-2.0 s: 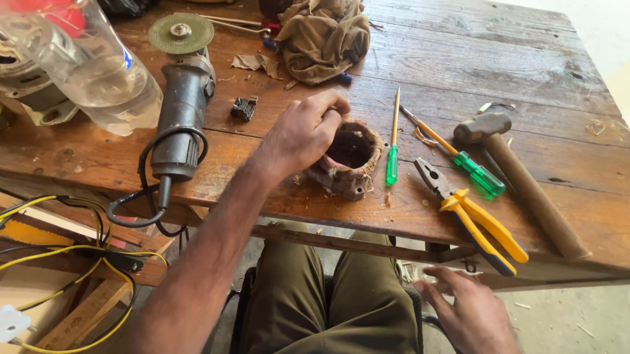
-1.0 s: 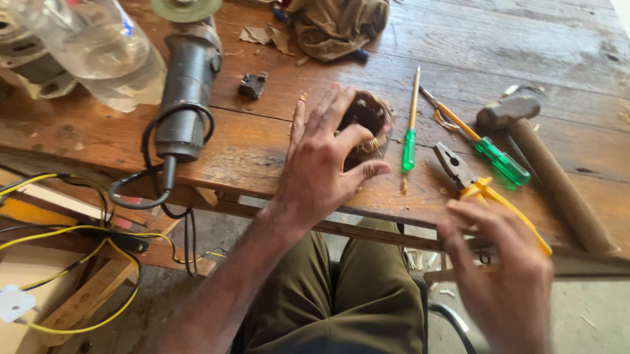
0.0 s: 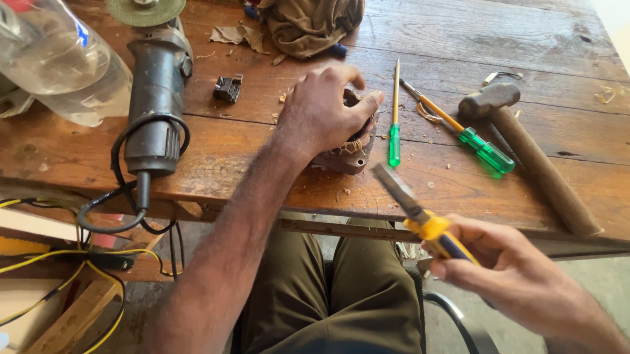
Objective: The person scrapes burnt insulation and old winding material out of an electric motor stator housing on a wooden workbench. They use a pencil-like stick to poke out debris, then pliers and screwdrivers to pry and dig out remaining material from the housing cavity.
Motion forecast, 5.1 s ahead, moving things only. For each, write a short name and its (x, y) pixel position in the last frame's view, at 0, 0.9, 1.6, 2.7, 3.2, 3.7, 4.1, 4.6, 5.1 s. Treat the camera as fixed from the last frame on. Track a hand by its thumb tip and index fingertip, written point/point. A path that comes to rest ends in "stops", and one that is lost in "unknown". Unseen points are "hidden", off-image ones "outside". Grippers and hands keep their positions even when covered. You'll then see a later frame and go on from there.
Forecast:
yellow-handled pliers: (431, 228) (422, 200) (424, 202) (383, 259) (487, 182) (483, 185) stops
slim green-handled screwdriver with yellow shaft: (396, 115) (396, 115) (396, 115) (396, 115) (396, 115) (434, 131) (392, 218) (396, 220) (508, 232)
left hand: (377, 98)/(358, 96) (371, 100)/(349, 103) (367, 94)/(345, 108) (374, 87)/(350, 102) (378, 92)/(355, 98) (369, 84)/(350, 94) (366, 90)/(348, 101) (366, 89)/(351, 105) (365, 88)/(348, 100)
right hand: (446, 267)/(438, 249) (417, 246)/(423, 212) (420, 240)/(432, 230) (370, 265)/(374, 256) (468, 174)/(483, 163) (455, 171)/(443, 136) (407, 267)/(410, 230) (408, 262)/(408, 231) (546, 255)/(570, 239)

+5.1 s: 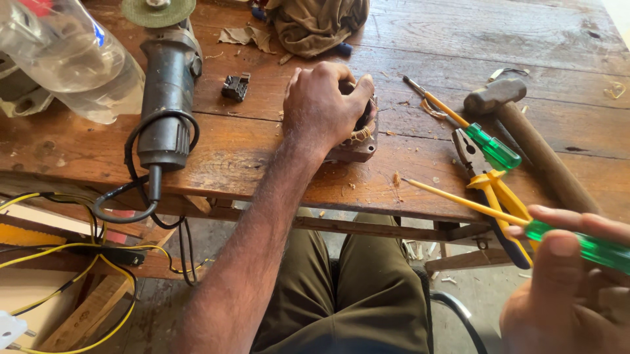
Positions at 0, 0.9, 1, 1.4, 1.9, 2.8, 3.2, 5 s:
motor stator housing: (352, 124) (337, 111) (337, 110) (338, 110) (347, 108) (351, 109) (340, 122) (340, 122)
slim green-handled screwdriver with yellow shaft: (512, 220) (458, 112) (427, 101) (459, 110) (470, 123) (392, 68) stops
left hand: (369, 81)/(352, 93) (353, 51)/(344, 69) (350, 52)/(342, 72) (352, 50)/(344, 69) (346, 43)/(339, 61) (352, 43)/(346, 68) (335, 38)/(329, 47) outside
right hand: (546, 236)/(570, 220) (584, 29)/(518, 59) (568, 20)/(503, 52) (597, 38)/(507, 67) (604, 111)/(509, 120) (482, 135)/(487, 116) (477, 215)/(493, 206) (497, 209)/(517, 206)

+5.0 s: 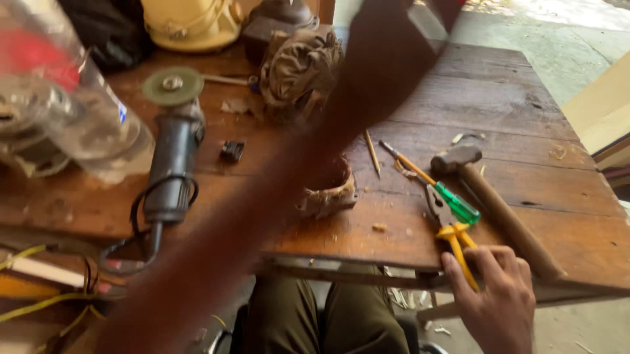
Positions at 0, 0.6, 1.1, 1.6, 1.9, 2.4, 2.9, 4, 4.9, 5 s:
yellow-handled pliers: (455, 236) (447, 236) (444, 240) (446, 241) (447, 240) (438, 222) outside outside outside outside
large red-handled screwdriver: (438, 18) (470, 283) (472, 294) (478, 299) (486, 302) (487, 304) (495, 297) (455, 269) (461, 273) (460, 273)
left hand: (502, 118)/(504, 63) (527, 341)/(529, 313) outside/(545, 344) outside/(548, 351) outside (562, 341)/(527, 316) (571, 340)/(525, 311) (502, 297)/(488, 280) (506, 307)/(489, 280) (506, 306)/(490, 280)
right hand: (449, 261)/(465, 258) (467, 264)/(473, 256) (462, 265)/(470, 257) (464, 265)/(475, 258) (466, 263)/(476, 257) (485, 276)/(492, 265) outside outside/(585, 352) (528, 346)/(568, 340) (528, 347)/(568, 341)

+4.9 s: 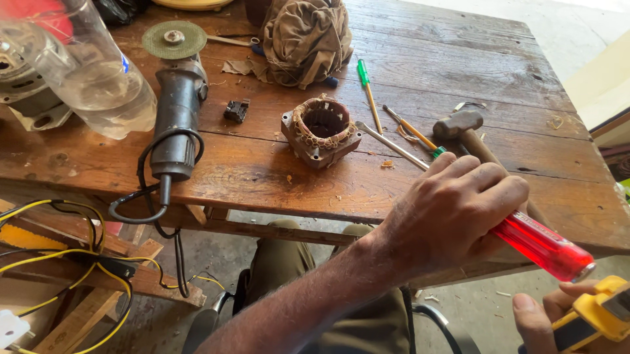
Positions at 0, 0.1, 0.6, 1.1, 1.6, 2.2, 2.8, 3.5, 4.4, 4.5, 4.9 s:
motor stator housing: (321, 131) (321, 131) (321, 131) (321, 131) (321, 131) (321, 131) (321, 131) (321, 131) (323, 106) (317, 111) (308, 110)
yellow-handled pliers: (600, 311) (600, 310) (616, 318) (600, 303) (597, 302) (590, 298) (570, 263) (439, 177) (433, 182) stops
large red-handled screwdriver: (474, 201) (475, 201) (495, 195) (505, 194) (497, 182) (496, 179) (486, 172) (478, 201) (446, 150) (458, 137) (429, 99)
left hand: (516, 228)/(502, 204) (516, 227)/(503, 203) (553, 192)/(521, 185) (544, 192)/(521, 189) (539, 192)/(514, 188) (542, 184)/(515, 180) (521, 179)/(506, 171) (507, 286)/(519, 227) (335, 132)/(329, 123) (320, 140)/(319, 129) (312, 143)/(314, 129)
right hand: (524, 283)/(561, 276) (523, 284)/(561, 277) (533, 288)/(574, 279) (527, 286)/(567, 294) (530, 289)/(570, 294) (525, 286)/(563, 290) (511, 266)/(551, 260) (480, 193)/(469, 173) (458, 204)/(456, 171) (465, 182)/(465, 156) (441, 128)/(435, 114)

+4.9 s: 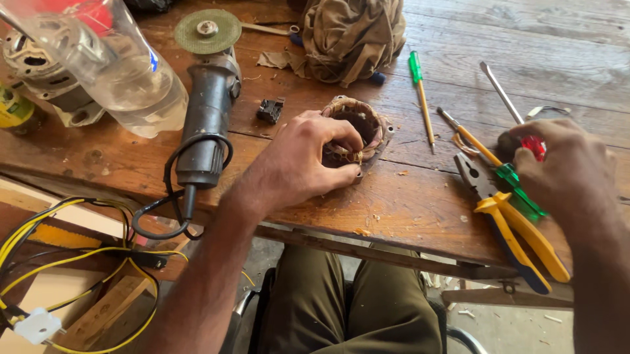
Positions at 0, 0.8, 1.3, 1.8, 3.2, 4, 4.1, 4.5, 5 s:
motor stator housing: (352, 138) (362, 127) (358, 141) (358, 151) (340, 150) stops
yellow-handled pliers: (499, 210) (499, 210) (499, 210) (499, 210) (527, 226) outside (618, 216) (575, 218) (623, 265)
slim green-handled screwdriver with yellow shaft: (422, 99) (426, 96) (513, 145) (476, 164) (472, 155) (477, 168) (476, 170) (460, 177) (470, 218)
large red-handled screwdriver: (522, 128) (519, 165) stops
left hand: (353, 172)/(356, 153) (364, 131)/(358, 126) (386, 106)/(380, 112) (387, 112)/(378, 120) (582, 165)/(554, 167) (575, 182)/(538, 176) (574, 188)/(544, 178) (549, 199)/(530, 192) (529, 249)/(565, 232)
right hand: (522, 153)/(513, 134) (427, 97)/(433, 104) (486, 144)/(504, 131) (441, 160)/(457, 153) (507, 219)/(538, 206) outside/(625, 248) (610, 255)/(605, 237) (562, 267)/(572, 249) (591, 323)/(611, 319)

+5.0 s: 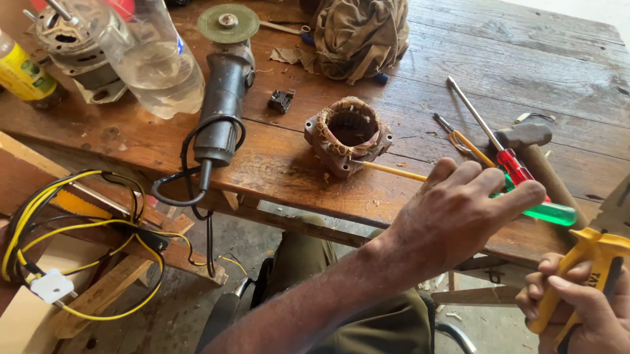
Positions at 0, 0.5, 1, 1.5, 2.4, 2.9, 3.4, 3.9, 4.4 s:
yellow-handled pliers: (595, 251) (591, 251) (587, 255) (580, 256) (599, 286) (574, 290) (486, 187) (525, 230) (502, 257)
slim green-handled screwdriver with yellow shaft: (463, 188) (460, 178) (462, 179) (464, 179) (437, 176) (414, 189) (468, 98) (402, 128) (402, 128)
large red-handled screwdriver: (498, 147) (498, 147) (498, 147) (498, 147) (498, 147) (498, 147) (498, 147) (500, 143) (550, 170)
left hand: (510, 207)/(539, 191) (518, 207)/(527, 187) (522, 208)/(538, 185) (519, 205)/(538, 184) (488, 206)/(507, 194) (460, 209)/(472, 199) (493, 100)/(472, 97) (498, 138)/(518, 124) (542, 204)/(570, 164)
right hand: (562, 286)/(578, 281) (556, 288)/(574, 281) (552, 292)/(568, 280) (548, 289)/(563, 280) (518, 288)/(563, 282) (508, 285)/(523, 283) (477, 219)/(491, 205) (505, 263)/(530, 251) (486, 282)/(509, 262)

